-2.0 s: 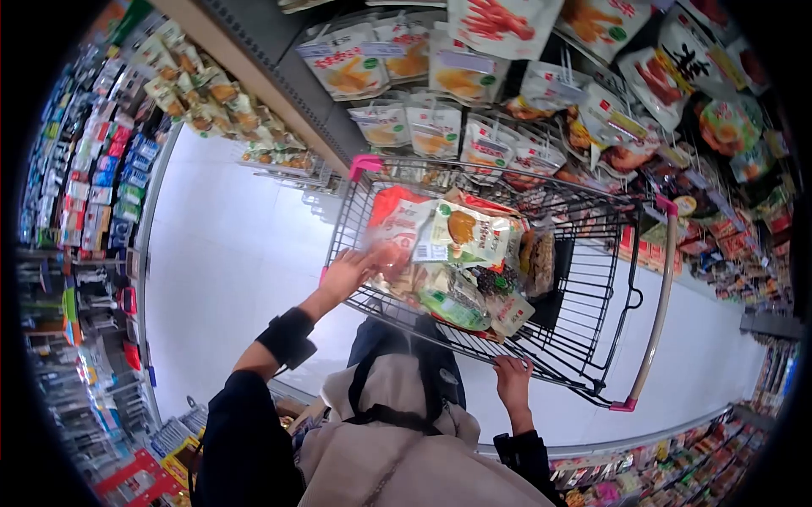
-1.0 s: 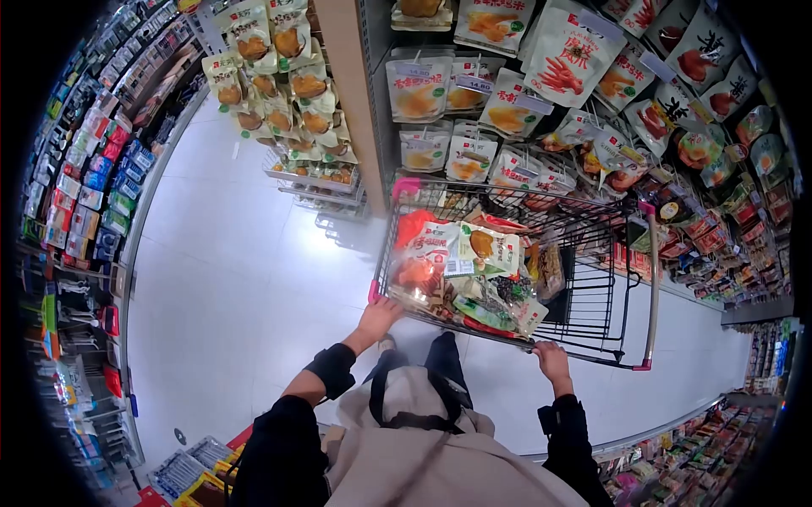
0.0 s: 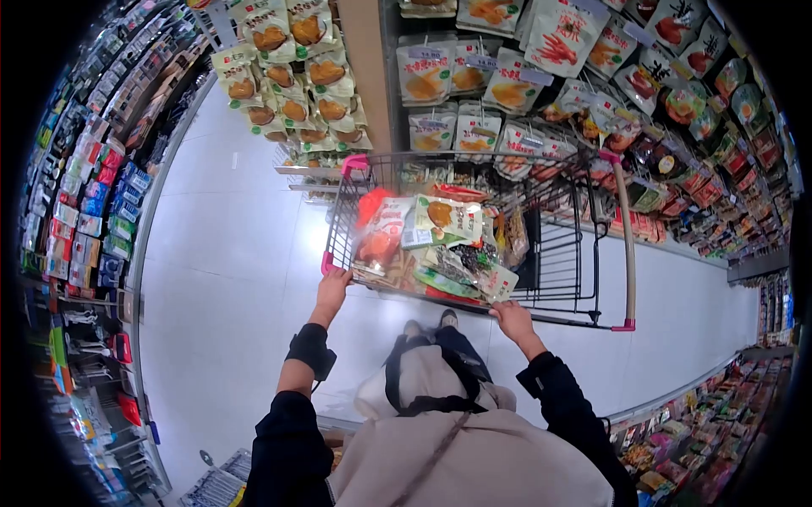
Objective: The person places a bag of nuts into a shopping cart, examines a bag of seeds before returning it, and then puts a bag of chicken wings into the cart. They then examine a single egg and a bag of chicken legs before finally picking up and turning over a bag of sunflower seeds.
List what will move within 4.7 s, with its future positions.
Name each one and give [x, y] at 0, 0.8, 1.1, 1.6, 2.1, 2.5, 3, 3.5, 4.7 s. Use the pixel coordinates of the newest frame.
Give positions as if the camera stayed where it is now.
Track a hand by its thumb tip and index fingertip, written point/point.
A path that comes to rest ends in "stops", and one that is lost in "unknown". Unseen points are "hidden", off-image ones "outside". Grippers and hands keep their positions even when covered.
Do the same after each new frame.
wire shopping cart with pink corners: [467, 237] [427, 238] [418, 236] [404, 225] [391, 221] stops
left hand: [352, 281]/[349, 278] [296, 282]/[296, 278] [311, 289]/[305, 281] [358, 294]/[353, 285] [348, 288]/[347, 282] [363, 282]/[352, 265] [592, 298]/[594, 264] [675, 311]/[676, 285] [671, 196]/[667, 177]
right hand: [491, 313]/[496, 311] [459, 308]/[461, 305] [517, 318]/[512, 306] [493, 307]/[490, 300] [483, 298]/[478, 292] [516, 284]/[516, 259] [663, 327]/[662, 310] [690, 360]/[688, 348] [705, 237]/[698, 231]

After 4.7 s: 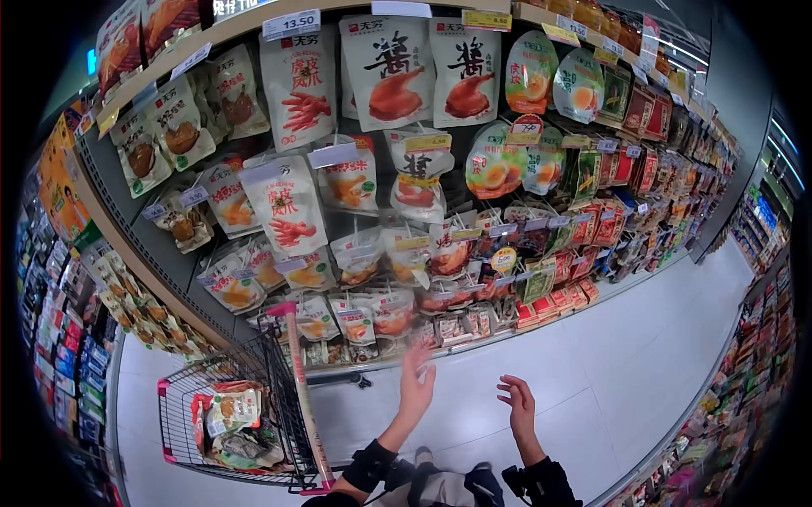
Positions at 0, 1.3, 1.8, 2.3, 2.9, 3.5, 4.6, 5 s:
green sunflower seed bag: [582, 175] [582, 175] [582, 175] [582, 175] [581, 172] [584, 177] [611, 208] [613, 214]
left hand: [432, 367]/[419, 347] [591, 329]/[586, 313] [598, 258]/[592, 244] [589, 223]/[580, 212] [588, 192]/[574, 179] [594, 195]/[579, 181] [611, 222]/[605, 220] [611, 225]/[606, 224]
right hand: [515, 386]/[506, 379] [652, 344]/[643, 342] unknown

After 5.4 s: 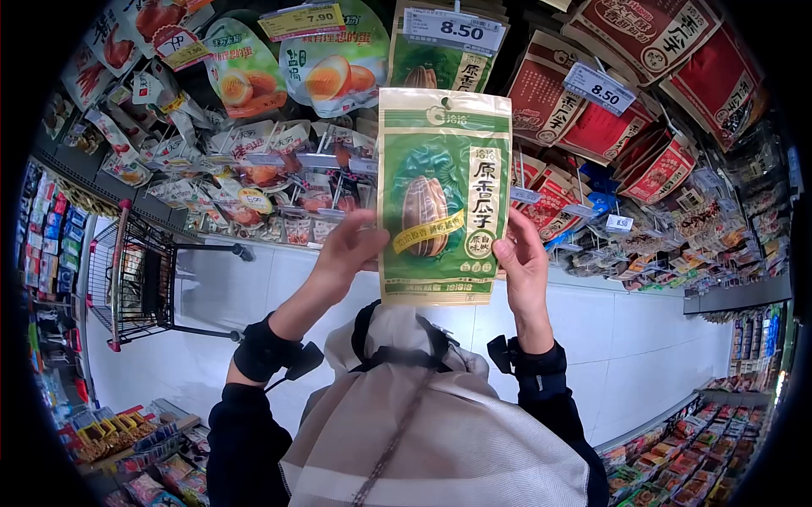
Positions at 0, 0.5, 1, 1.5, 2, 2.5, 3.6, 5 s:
green sunflower seed bag: [443, 198] [463, 181] [555, 185] [508, 210] [486, 225] [484, 209] [468, 198] [481, 198]
left hand: [382, 236]/[385, 219] [423, 247]/[416, 206] [496, 277]/[524, 249] [429, 241]/[428, 189] [438, 279]/[444, 225] [445, 274]/[436, 216] [435, 268]/[423, 219] [442, 267]/[432, 207]
right hand: [496, 242]/[505, 207] [492, 241]/[516, 207] [528, 266]/[550, 224] [545, 266]/[539, 226] [524, 281]/[521, 232] [461, 282]/[471, 220] outside [458, 258]/[458, 203]

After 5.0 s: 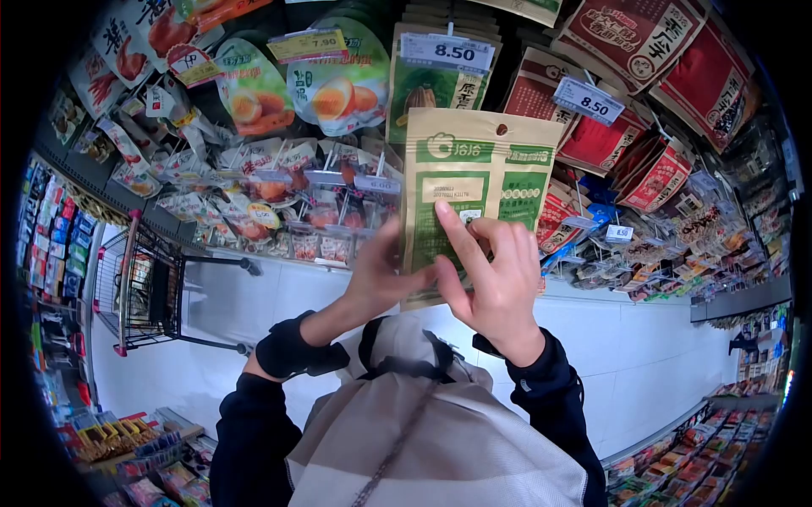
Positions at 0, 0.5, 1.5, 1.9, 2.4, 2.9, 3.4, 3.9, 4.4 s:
green sunflower seed bag: [475, 207] [472, 209] [471, 219] [484, 244] [434, 270] [320, 364] [244, 494] outside [161, 482]
left hand: [437, 271]/[427, 216] [437, 272]/[430, 217] [437, 273]/[426, 223] [459, 263]/[443, 219] [406, 270]/[387, 244] [287, 379]/[273, 354] outside/[215, 493] outside [158, 496]/[151, 488]
right hand: [450, 260]/[446, 207] [463, 260]/[467, 209] [502, 265]/[509, 225] [522, 291]/[515, 252] [477, 300]/[471, 266] [380, 375]/[369, 337] [287, 500]/[271, 471] outside [179, 482]/[168, 464]

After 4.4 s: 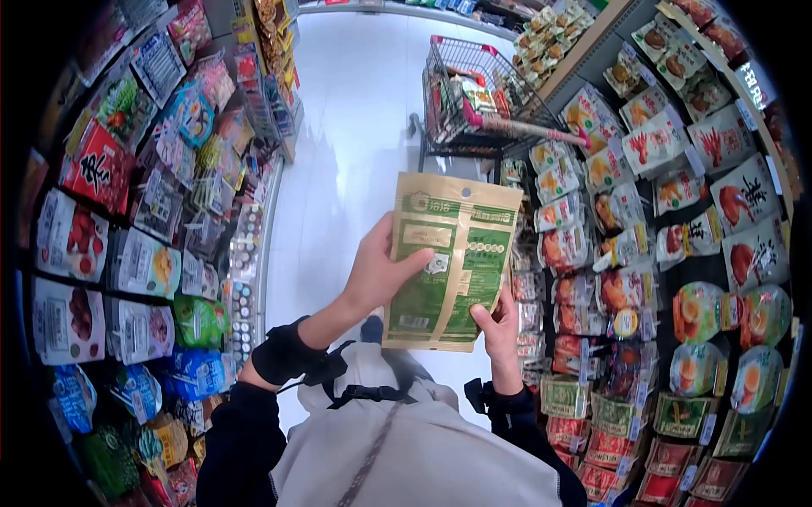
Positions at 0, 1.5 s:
green sunflower seed bag: [452, 262] [372, 39]
left hand: [431, 254]/[423, 225] [364, 26]/[366, 24]
right hand: [472, 307]/[481, 279] [380, 55]/[390, 54]

